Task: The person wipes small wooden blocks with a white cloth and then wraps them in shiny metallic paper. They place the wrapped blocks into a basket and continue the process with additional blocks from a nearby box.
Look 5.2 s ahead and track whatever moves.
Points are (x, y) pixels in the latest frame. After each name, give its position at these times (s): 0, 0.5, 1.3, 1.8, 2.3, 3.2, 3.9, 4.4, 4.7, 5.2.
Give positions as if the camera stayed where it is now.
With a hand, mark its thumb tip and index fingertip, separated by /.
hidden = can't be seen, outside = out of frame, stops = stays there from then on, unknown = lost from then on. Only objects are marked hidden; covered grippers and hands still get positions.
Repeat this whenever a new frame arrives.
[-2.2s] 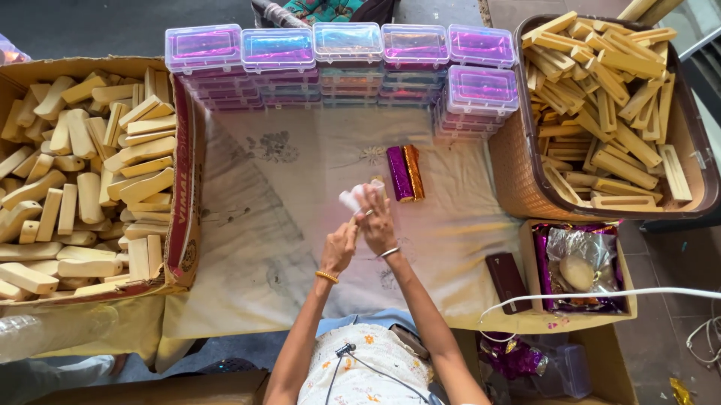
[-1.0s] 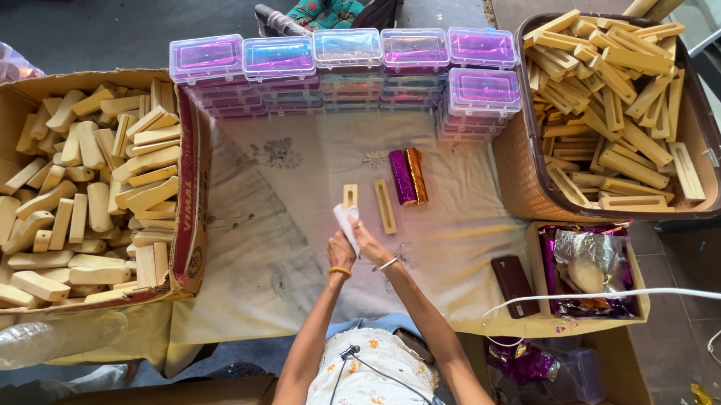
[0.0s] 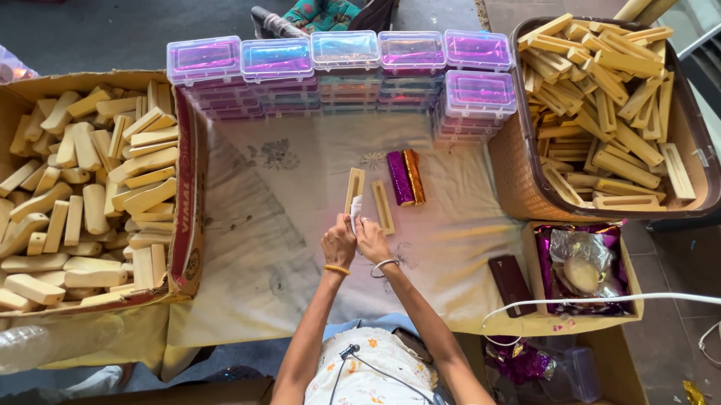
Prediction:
slotted wooden block: (354, 197) (368, 204) (373, 197) (377, 194) (385, 218) (385, 245) (371, 236) (383, 242) (376, 235) (314, 218)
white cloth: (356, 210) (372, 204) (376, 202) (380, 205) (382, 215) (407, 214) (400, 213) (422, 211) (408, 209) (370, 232)
left hand: (351, 218)/(348, 226) (364, 227)/(359, 232) (364, 231)/(362, 228) (367, 229)/(365, 226) (376, 243)/(378, 257) (376, 259)/(376, 272) (353, 242)/(348, 247) (363, 251)/(365, 264) (355, 243)/(355, 248) (309, 240)/(318, 245)
right hand: (359, 218)/(360, 221) (370, 207)/(365, 208) (374, 211)/(365, 210) (377, 214)/(371, 208) (399, 211)/(380, 206) (393, 207)/(391, 209) (389, 207)/(392, 211) (420, 207)/(401, 219) (406, 203)/(395, 210) (384, 221)/(392, 212)

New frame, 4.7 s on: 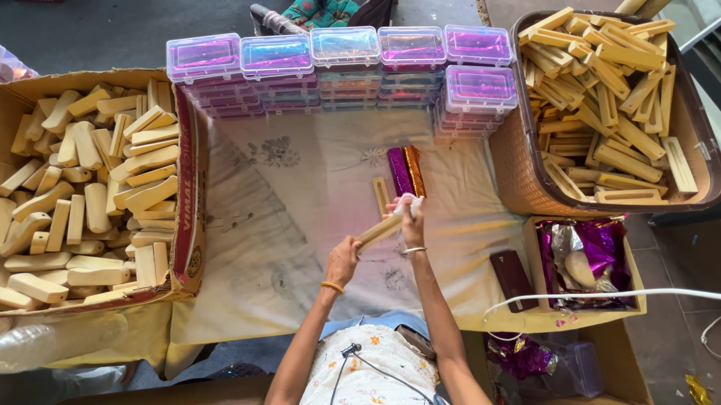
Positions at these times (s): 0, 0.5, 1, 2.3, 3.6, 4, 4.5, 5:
slotted wooden block: (377, 231) (315, 214) (332, 226) (327, 222) stops
white cloth: (409, 205) (371, 228) (367, 234) (357, 235) (375, 225) (365, 222) (348, 213) (356, 217)
left hand: (357, 239)/(356, 244) (310, 237)/(320, 241) (325, 242)/(327, 245) (335, 240)/(327, 237) (360, 226)/(354, 225) (358, 224)/(357, 221) (350, 219)/(349, 216) (317, 219)/(315, 218)
right hand: (407, 199)/(396, 205) (385, 217)/(394, 208) (371, 230)/(378, 218) (384, 230)/(386, 225) (378, 228)/(384, 218) (386, 210)/(383, 202) (355, 229)/(362, 217) (402, 203)/(399, 199)

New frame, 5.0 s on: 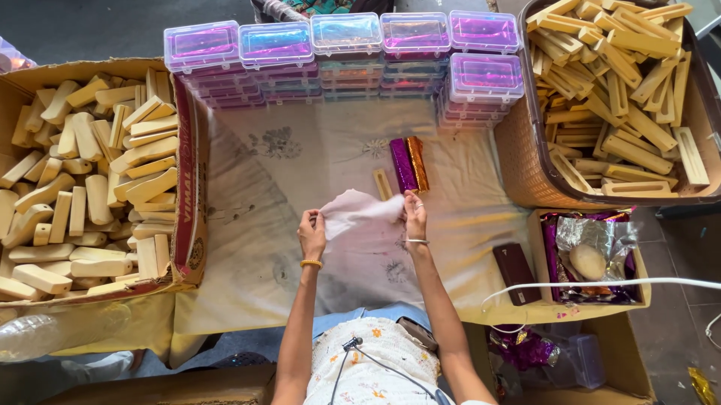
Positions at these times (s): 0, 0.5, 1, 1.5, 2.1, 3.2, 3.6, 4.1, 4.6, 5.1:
slotted wooden block: (326, 221) (326, 221) (326, 221) (326, 221) (326, 221) (326, 221) (326, 221) (331, 222) (345, 227) (345, 222)
white cloth: (358, 211) (330, 229) (334, 209) (342, 213) (350, 210) (364, 209) (362, 229) (376, 217) (355, 217) (363, 218)
left hand: (320, 213)/(317, 212) (311, 220)/(315, 219) (319, 215)/(328, 208) (308, 212)/(307, 211) (330, 219)/(311, 199) (354, 216)/(355, 210) (359, 241)/(353, 234) (329, 243)/(317, 232) (338, 217)/(338, 214) (338, 214)/(335, 209)
right hand: (405, 197)/(402, 193) (365, 217)/(364, 213) (375, 217)/(355, 214) (378, 209)/(379, 207) (379, 211)/(390, 189) (363, 219)/(371, 201) (369, 230)/(372, 218) (385, 214)/(392, 207) (354, 228)/(351, 220) (360, 228)/(356, 220)

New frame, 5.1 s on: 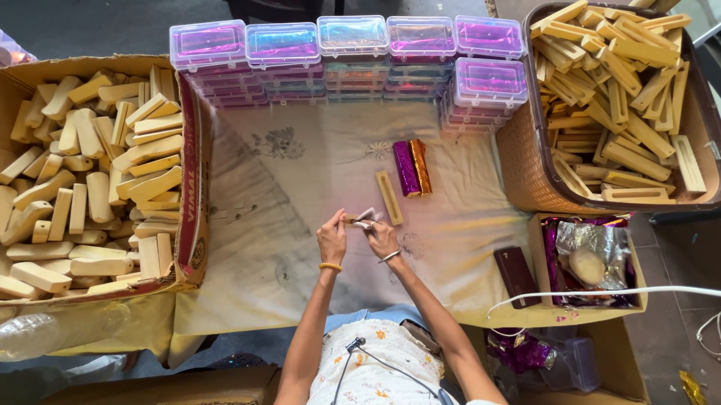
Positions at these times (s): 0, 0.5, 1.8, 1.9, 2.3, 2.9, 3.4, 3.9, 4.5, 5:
white cloth: (366, 218) (366, 216) (359, 214) (359, 216) (367, 223) (361, 227) (353, 225) (364, 228) (360, 216) (362, 213)
left hand: (342, 214)/(339, 209) (334, 218)/(329, 209) (359, 222)/(357, 214) (357, 221)/(355, 212) (342, 212)/(342, 211) (338, 217)/(325, 209) (344, 217)/(353, 229) (332, 212)/(348, 227) (323, 212)/(337, 223) (320, 210)/(337, 221)

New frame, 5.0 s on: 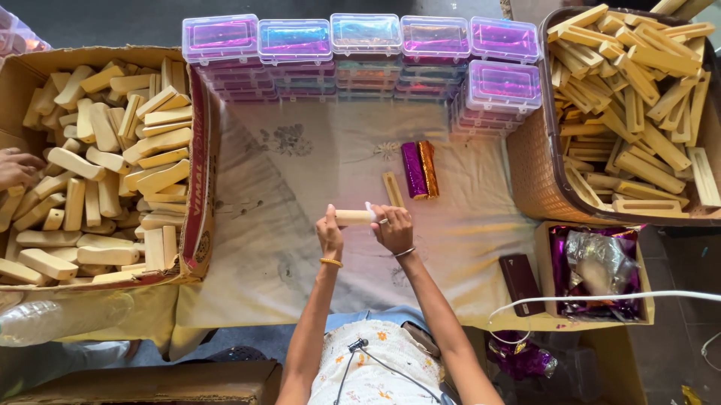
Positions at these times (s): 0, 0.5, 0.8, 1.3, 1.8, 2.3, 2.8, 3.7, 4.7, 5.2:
slotted wooden block: (356, 217) (375, 211) (369, 213) (368, 207) (333, 205) (370, 237) (387, 237) (364, 223) (358, 223) (365, 220)
white cloth: (371, 210) (406, 221) (396, 208) (388, 213) (373, 214) (374, 205) (395, 218) (396, 216) (365, 222) (377, 220)
left hand: (329, 205)/(344, 217) (333, 203)/(353, 212) (331, 203)/(349, 211) (367, 214)/(368, 211) (332, 207)/(345, 208) (364, 224)/(375, 239) (392, 254)/(379, 245) (361, 233)/(348, 218) (353, 229)/(352, 202) (358, 227)/(353, 200)
right hand: (367, 222)/(371, 205) (424, 205)/(404, 210) (416, 209)/(405, 201) (399, 202)/(385, 208) (374, 214)/(377, 203) (369, 235)/(365, 204) (404, 204)/(394, 211) (383, 211)/(394, 212) (362, 222)/(369, 215) (372, 222)/(371, 216)

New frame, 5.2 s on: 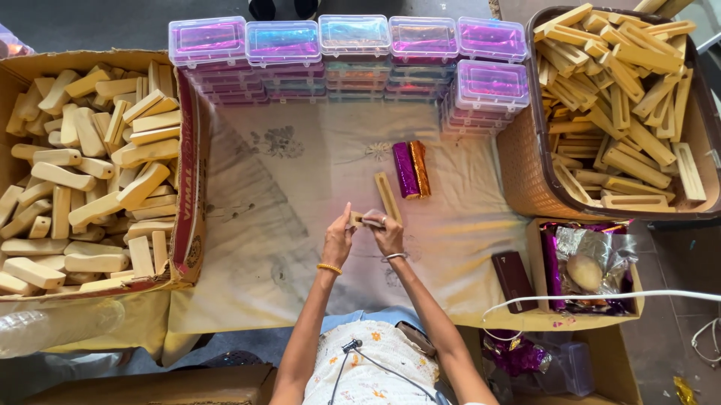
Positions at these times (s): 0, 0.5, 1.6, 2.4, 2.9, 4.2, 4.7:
slotted wooden block: (360, 220) (356, 218) (349, 218) (354, 222) (355, 226) (345, 222) (344, 223)
white cloth: (373, 220) (365, 222) (363, 215) (378, 236) (369, 222) (353, 214) (350, 215)
left hand: (353, 227)/(349, 201) (348, 225)/(341, 199) (340, 216)/(328, 204) (337, 223)/(334, 214) (341, 222)/(343, 215) (333, 219)/(333, 211) (334, 217)/(335, 212)
right hand: (367, 223)/(366, 216) (364, 224)/(359, 216) (360, 230)/(354, 214) (384, 245)/(386, 227) (368, 226)/(372, 220) (347, 238)/(348, 220) (344, 237)/(346, 220)

